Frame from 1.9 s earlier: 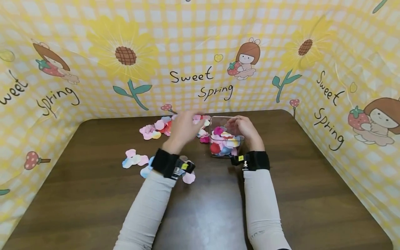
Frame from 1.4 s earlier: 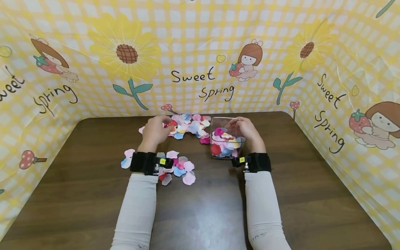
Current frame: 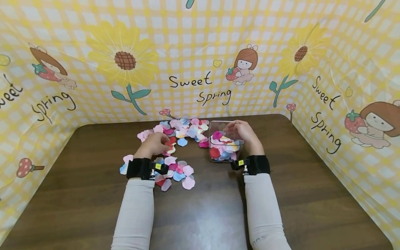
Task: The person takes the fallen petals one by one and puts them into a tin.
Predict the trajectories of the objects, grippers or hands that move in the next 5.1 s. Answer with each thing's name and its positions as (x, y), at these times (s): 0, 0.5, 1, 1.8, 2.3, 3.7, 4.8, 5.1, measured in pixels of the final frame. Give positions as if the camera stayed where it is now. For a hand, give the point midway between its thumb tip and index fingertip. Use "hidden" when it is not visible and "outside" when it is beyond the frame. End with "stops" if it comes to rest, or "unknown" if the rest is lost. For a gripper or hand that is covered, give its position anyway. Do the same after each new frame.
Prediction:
cream white petal: (171, 150) (171, 150) (171, 150) (171, 150) (171, 150) (184, 136) (224, 139) (224, 139)
left hand: (165, 145) (161, 140) (166, 139) (201, 126) (162, 138) (174, 136) (161, 132) (159, 148)

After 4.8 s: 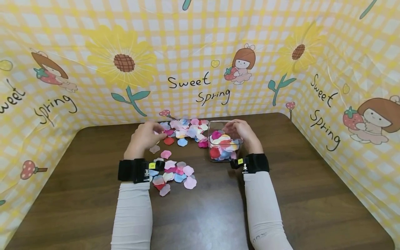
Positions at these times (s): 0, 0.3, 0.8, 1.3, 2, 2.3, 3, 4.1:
pink petal: (166, 154) (166, 154) (167, 155) (163, 151) (173, 135) (194, 131) hidden hidden
translucent greyish pink petal: (154, 149) hidden hidden hidden hidden hidden hidden (162, 150)
left hand: (161, 133) (159, 149) (160, 153) (159, 147) (172, 134) (188, 126) (190, 120) (152, 152)

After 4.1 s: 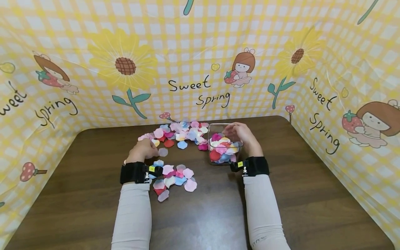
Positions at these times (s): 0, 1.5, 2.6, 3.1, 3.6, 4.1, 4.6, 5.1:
yellow and white petal: (156, 143) (156, 143) (156, 145) (160, 149) (162, 153) (171, 141) (211, 131) (225, 146)
left hand: (152, 154) (203, 134) (152, 145) (154, 149) (154, 149) (165, 134) (201, 127) (188, 125)

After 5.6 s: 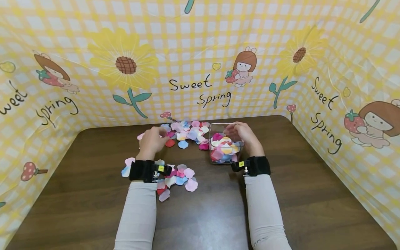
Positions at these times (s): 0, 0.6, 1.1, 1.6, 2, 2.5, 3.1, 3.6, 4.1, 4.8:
red petal: (170, 143) (172, 146) (171, 154) (171, 159) (171, 158) (183, 131) (236, 151) stops
light blue petal: (183, 144) (183, 144) (183, 144) (183, 144) (183, 144) (183, 144) (183, 144) (183, 144) (183, 144) (193, 150)
left hand: (163, 135) (167, 147) (167, 150) (164, 156) (163, 155) (175, 130) (213, 136) (173, 126) (179, 140) (177, 147)

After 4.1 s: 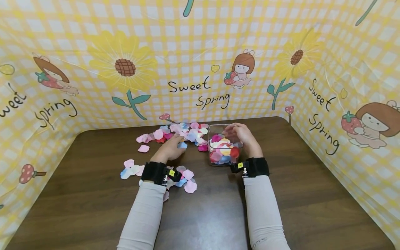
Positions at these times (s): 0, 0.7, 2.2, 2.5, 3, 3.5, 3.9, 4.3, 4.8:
light blue petal: (182, 146) (192, 151) stops
yellow and white petal: hidden (183, 145) hidden (184, 152) (183, 157) (176, 158) (174, 157) (170, 157) (177, 141)
left hand: (178, 141) (176, 149) (199, 131) (179, 143) (179, 153) (173, 154) (172, 154) (165, 155) (169, 142)

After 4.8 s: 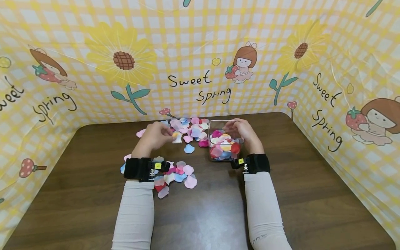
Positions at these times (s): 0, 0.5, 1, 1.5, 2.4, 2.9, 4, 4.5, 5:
light blue petal: (189, 149) (189, 149) (189, 149) (189, 148) (184, 144) (213, 129) hidden hidden hidden
yellow and white petal: (177, 137) (214, 128) hidden hidden hidden hidden hidden hidden hidden
pale pink petal: (188, 138) (188, 138) (188, 138) (188, 138) (188, 138) hidden (188, 139) (185, 147) (185, 147)
left hand: (169, 137) (204, 132) (185, 131) (184, 147) (177, 143) (201, 132) (182, 144) (177, 146) (178, 148)

